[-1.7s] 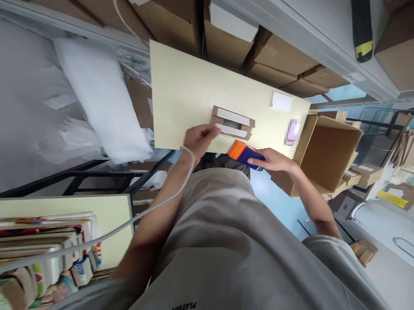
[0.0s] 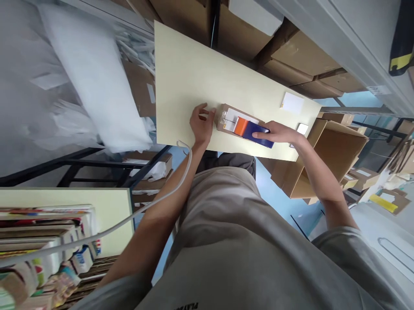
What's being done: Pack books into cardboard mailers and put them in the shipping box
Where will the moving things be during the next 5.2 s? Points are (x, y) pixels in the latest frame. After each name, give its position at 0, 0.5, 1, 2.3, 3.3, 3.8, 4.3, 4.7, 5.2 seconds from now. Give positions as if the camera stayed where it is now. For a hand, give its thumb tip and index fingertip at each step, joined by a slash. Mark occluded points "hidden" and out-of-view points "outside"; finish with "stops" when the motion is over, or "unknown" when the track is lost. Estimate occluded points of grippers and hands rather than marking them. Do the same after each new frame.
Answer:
small cardboard mailer box with white panels: (237, 121) (242, 122) (246, 128) (239, 128) (237, 127) (244, 109) (237, 117) stops
orange and blue tape dispenser with yellow tape: (253, 133) (258, 135) (294, 151) (278, 133) (280, 136) (280, 136) (279, 134) (277, 131) (289, 133)
left hand: (216, 109)/(209, 107) (224, 117)/(221, 116) (227, 118)/(220, 117) (223, 118)/(217, 117) (226, 121)/(218, 115) (216, 118)/(217, 107) (211, 128)/(207, 117) (228, 140)/(226, 137) (276, 146)/(272, 142)
right hand: (249, 136)/(256, 138) (251, 140)/(258, 142) (287, 155)/(292, 158) (270, 134)/(274, 134) (250, 129)/(252, 127) (257, 129)/(259, 126) (262, 137)/(269, 134) (269, 133)/(272, 133) (284, 139)/(277, 139)

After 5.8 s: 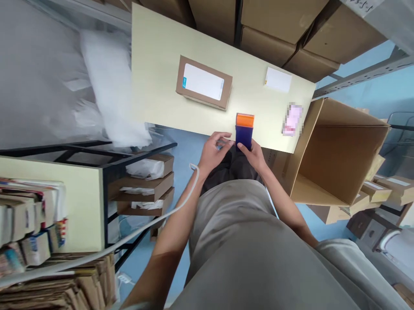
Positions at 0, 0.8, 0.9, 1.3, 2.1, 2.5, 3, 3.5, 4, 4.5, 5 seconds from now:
orange and blue tape dispenser with yellow tape: (244, 132) (253, 155) (255, 155) (262, 163) (266, 172) (267, 173) (266, 174) (267, 175) (264, 171) (254, 168) (256, 177)
left hand: (233, 141)/(232, 135) (236, 168)/(235, 156) (237, 171)/(238, 158) (234, 188)/(239, 168) (231, 195)/(242, 178) (232, 196)/(244, 184) (234, 197)/(245, 186) (232, 199)/(240, 190) (236, 179)/(236, 179) (231, 172)/(233, 172) (229, 189)/(225, 190)
right hand: (238, 142)/(237, 142) (254, 161)/(250, 159) (256, 160)/(251, 158) (260, 162)/(257, 162) (263, 169)/(264, 170) (263, 170)/(263, 170) (260, 172)/(261, 171) (260, 173)/(261, 171) (258, 175)/(259, 170) (256, 175)/(257, 172) (260, 179)/(259, 177)

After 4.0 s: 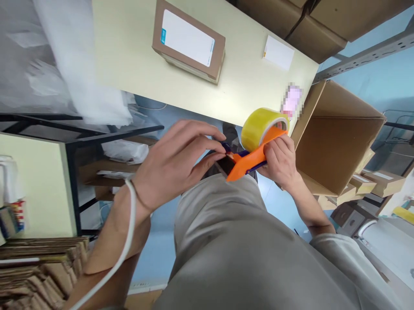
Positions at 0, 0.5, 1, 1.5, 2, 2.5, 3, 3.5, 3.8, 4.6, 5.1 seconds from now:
small cardboard mailer box with white panels: (189, 40) (189, 40) (189, 40) (189, 40) (189, 40) (189, 40) (189, 36) (188, 31) (188, 27) (202, 35) (211, 44)
orange and blue tape dispenser with yellow tape: (256, 146) (246, 148) (249, 154) (254, 129) (246, 99) (245, 96) (236, 99) (230, 106) (239, 110) (245, 77) (222, 91)
left hand: (221, 152)/(221, 153) (218, 150)/(221, 151) (213, 165)/(207, 166) (189, 111)/(185, 116) (186, 77)/(187, 83) (188, 68)/(188, 73) unknown
right hand: (249, 155)/(251, 151) (248, 158)/(249, 155) (251, 160)/(250, 159) (249, 137)/(256, 135) (241, 108)/(248, 108) (240, 105)/(246, 105) (231, 107)/(236, 106) (225, 113)/(229, 113) (235, 118)/(240, 117) (241, 85)/(244, 84) (219, 100)/(217, 100)

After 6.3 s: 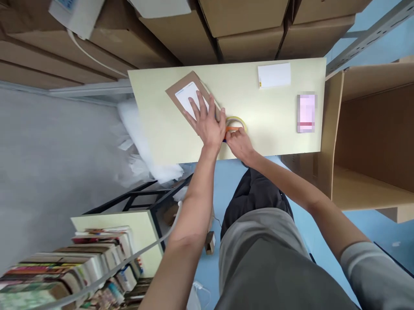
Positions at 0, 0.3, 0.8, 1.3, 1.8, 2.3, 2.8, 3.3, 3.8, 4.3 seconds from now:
orange and blue tape dispenser with yellow tape: (234, 130) (241, 136) (248, 107) (242, 106) (242, 95) (223, 43) hidden hidden hidden hidden
left hand: (225, 108)/(213, 96) (225, 112)/(214, 96) (226, 115)/(218, 98) (226, 112)/(219, 95) (223, 114)/(219, 96) (166, 32)/(179, 46) unknown
right hand: (232, 137)/(230, 137) (247, 141)/(245, 136) (241, 115)/(249, 108) (237, 115)/(242, 112) (235, 105)/(240, 103) (212, 53)/(235, 46) unknown

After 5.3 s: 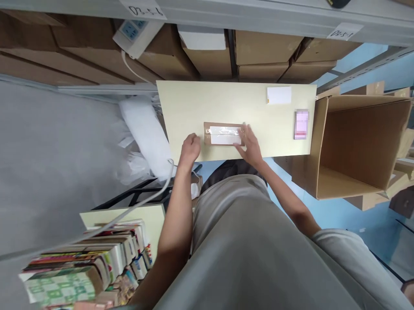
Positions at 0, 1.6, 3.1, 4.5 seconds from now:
small cardboard mailer box with white panels: (224, 134) (253, 125) (257, 121) (257, 121)
right hand: (236, 141)/(237, 130) (269, 137)/(271, 129) (294, 140)/(290, 130) (300, 141)/(296, 130)

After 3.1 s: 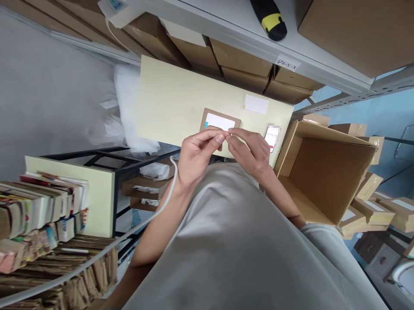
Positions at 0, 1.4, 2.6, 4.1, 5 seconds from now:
left hand: (228, 136)/(227, 139) (216, 146)/(218, 148) (216, 142)/(213, 146) (244, 106)/(243, 106) (250, 110)/(251, 104)
right hand: (220, 148)/(220, 137) (212, 148)/(213, 138) (218, 135)/(215, 135) (263, 114)/(262, 113) (260, 108)/(257, 107)

